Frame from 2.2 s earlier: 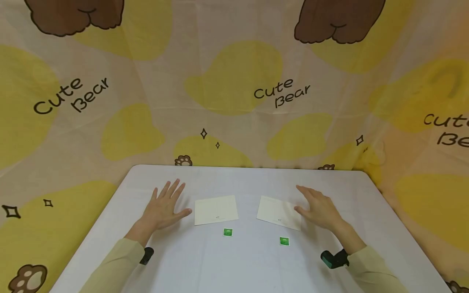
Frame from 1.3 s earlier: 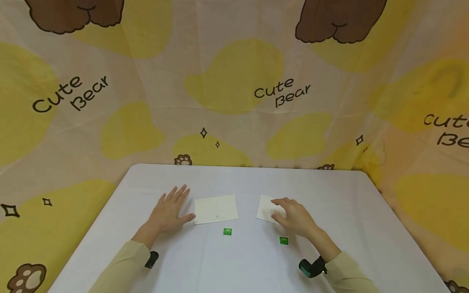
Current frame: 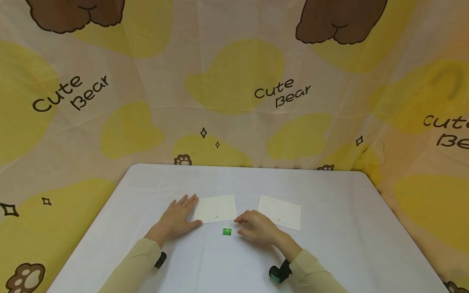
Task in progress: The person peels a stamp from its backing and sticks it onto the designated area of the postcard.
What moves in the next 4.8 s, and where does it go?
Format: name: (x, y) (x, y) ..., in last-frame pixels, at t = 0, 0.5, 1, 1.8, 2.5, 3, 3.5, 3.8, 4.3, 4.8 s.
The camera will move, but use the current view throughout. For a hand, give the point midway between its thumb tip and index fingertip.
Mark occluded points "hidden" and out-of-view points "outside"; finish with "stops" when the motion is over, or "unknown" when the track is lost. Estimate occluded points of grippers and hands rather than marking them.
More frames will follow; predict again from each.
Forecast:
green postage stamp: (227, 232) (227, 232) (227, 232) (227, 231) (228, 231) (230, 228) (234, 224) (236, 221) (242, 215) (243, 212)
right hand: (234, 228) (227, 230) (225, 230) (224, 230) (226, 229) (228, 227) (232, 222) (235, 220) (241, 214) (243, 212)

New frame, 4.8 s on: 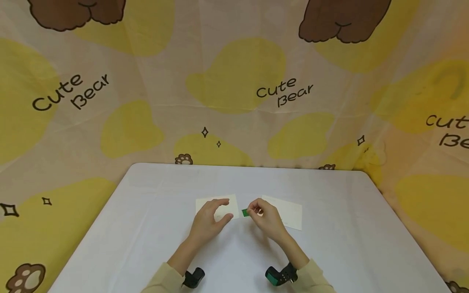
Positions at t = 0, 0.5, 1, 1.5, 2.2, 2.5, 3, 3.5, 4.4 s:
left hand: (228, 209) (236, 211) (239, 213) (238, 211) (238, 211) (239, 213) stops

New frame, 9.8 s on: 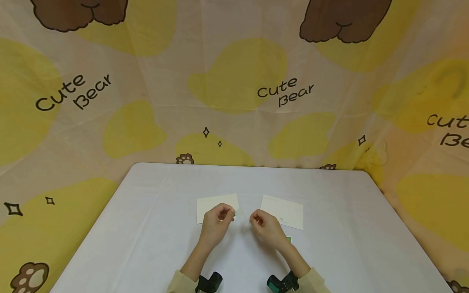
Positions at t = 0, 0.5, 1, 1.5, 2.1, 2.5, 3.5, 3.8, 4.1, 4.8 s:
white stamp backing paper: (248, 222) (244, 232) (242, 233) (242, 234) (242, 234) (242, 234) hidden hidden hidden hidden
right hand: (249, 222) (245, 231) (244, 232) (247, 227) (244, 216) (243, 215) (245, 212) (244, 214) (243, 215) (244, 210)

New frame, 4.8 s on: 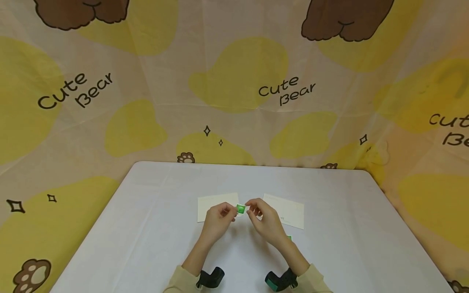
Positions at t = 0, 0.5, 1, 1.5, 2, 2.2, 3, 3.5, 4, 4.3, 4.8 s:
left hand: (234, 212) (234, 209) (238, 212) (241, 215) (237, 217) (232, 216) (203, 206) (200, 207) stops

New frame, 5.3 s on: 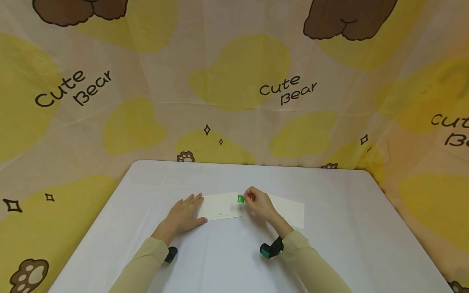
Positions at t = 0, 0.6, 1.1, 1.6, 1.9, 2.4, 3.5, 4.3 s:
right hand: (242, 197) (238, 195) (235, 193) stops

